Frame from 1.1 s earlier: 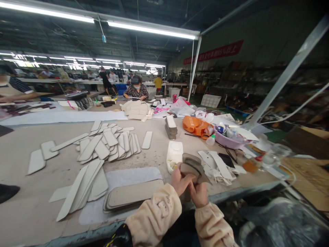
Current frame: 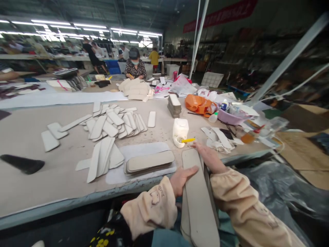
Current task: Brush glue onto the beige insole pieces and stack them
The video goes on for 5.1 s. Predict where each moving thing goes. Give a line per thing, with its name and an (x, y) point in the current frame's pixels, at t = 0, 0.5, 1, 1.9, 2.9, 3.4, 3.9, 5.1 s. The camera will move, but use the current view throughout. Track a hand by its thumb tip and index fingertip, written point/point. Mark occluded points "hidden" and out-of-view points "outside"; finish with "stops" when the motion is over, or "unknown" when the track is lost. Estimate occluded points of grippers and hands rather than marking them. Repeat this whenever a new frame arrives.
second stack of beige insole pieces: (198, 198) (185, 170) (198, 154) (211, 159) hidden hidden hidden hidden
left hand: (197, 167)/(200, 168) (172, 151)/(175, 148) (182, 143)/(187, 148) (202, 164)/(193, 158) (131, 151)/(131, 151) (126, 158)/(127, 155) (126, 161)/(127, 154) (122, 169)/(122, 162)
right hand: (198, 146)/(192, 145) (188, 179)/(189, 163) (212, 161)/(207, 151) (219, 164)/(218, 155) (168, 150)/(172, 145) (172, 147)/(171, 143) unknown

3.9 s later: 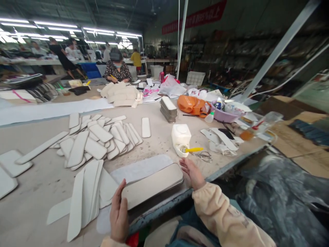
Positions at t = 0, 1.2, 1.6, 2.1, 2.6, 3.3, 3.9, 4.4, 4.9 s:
stack of beige insole pieces: (153, 187) (153, 188) (152, 188) (154, 186) (150, 194) (149, 194) (151, 191) (151, 194) (152, 190)
yellow-handled glue brush: (193, 150) (195, 153) (195, 155) (202, 149) (183, 162) (152, 186) (197, 170) (150, 194) (195, 174)
left hand: (125, 197)/(124, 184) (119, 207)/(119, 196) (123, 210)/(118, 195) (128, 211)/(119, 194) (132, 216)/(122, 187) (133, 211)/(123, 187) (132, 210)/(121, 187) (133, 213)/(120, 187) (131, 209)/(120, 186)

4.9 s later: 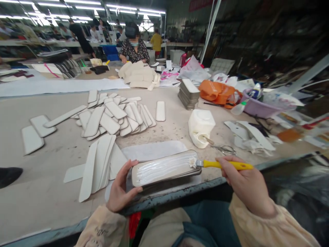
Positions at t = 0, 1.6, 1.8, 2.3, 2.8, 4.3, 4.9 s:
stack of beige insole pieces: (164, 172) (181, 180) stops
yellow-handled glue brush: (220, 165) (232, 131) (241, 137) (227, 145) (202, 152) (181, 163) (193, 162)
white insole insert: hidden (63, 186) (74, 175) (181, 163) (169, 166) (164, 168) (164, 168)
single beige insole piece: (164, 169) (177, 170) (177, 170) (177, 170) (168, 168) (163, 170) (163, 169)
left hand: (139, 187)/(129, 162) (54, 200)/(59, 197) (46, 206)/(52, 198) (147, 165)/(142, 171) (143, 166)/(139, 169) (140, 176)/(130, 170) (140, 176)/(130, 167)
right hand: (222, 158)/(221, 163) (246, 132)/(238, 134) (243, 139)/(238, 139) (214, 150)/(221, 147) (195, 156)/(197, 151) (180, 174)/(178, 172) (188, 171)/(189, 169)

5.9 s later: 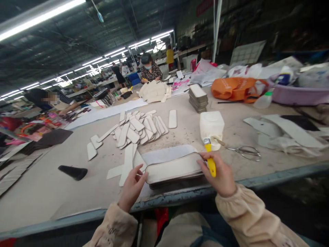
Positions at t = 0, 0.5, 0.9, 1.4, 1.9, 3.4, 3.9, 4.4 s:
stack of beige insole pieces: (176, 179) (176, 179) (176, 179) (176, 179) (176, 179) (176, 179) (176, 172) (172, 171)
yellow-handled glue brush: (210, 158) (210, 146) (217, 139) (227, 145) (230, 145) hidden (208, 166) (198, 161)
white insole insert: (174, 169) (172, 164) (170, 152) (179, 162) (187, 159) (175, 120) stops
single beige insole piece: (174, 170) (172, 166) (171, 153) (182, 164) (189, 161) (175, 120) stops
left hand: (147, 172)/(144, 165) (177, 162)/(176, 159) (175, 149)/(173, 152) (192, 158)/(189, 160) (195, 165)/(194, 164) (158, 125)/(157, 121) (161, 191)/(155, 160) (158, 188)/(148, 163)
right hand: (200, 161)/(205, 158) (198, 152)/(206, 148) (205, 145)/(213, 142) (209, 146)/(219, 146) (212, 144)/(223, 142) unknown

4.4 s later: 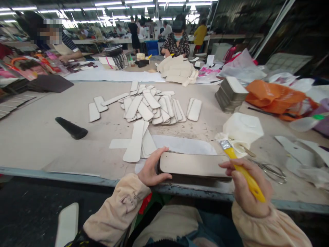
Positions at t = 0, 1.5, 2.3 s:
yellow-handled glue brush: (240, 168) (187, 169) (236, 182)
left hand: (170, 177)/(166, 148) (170, 174)/(160, 143) (168, 171)/(161, 145)
right hand: (232, 171)/(232, 162) (188, 163)/(183, 169) (228, 179)/(224, 176)

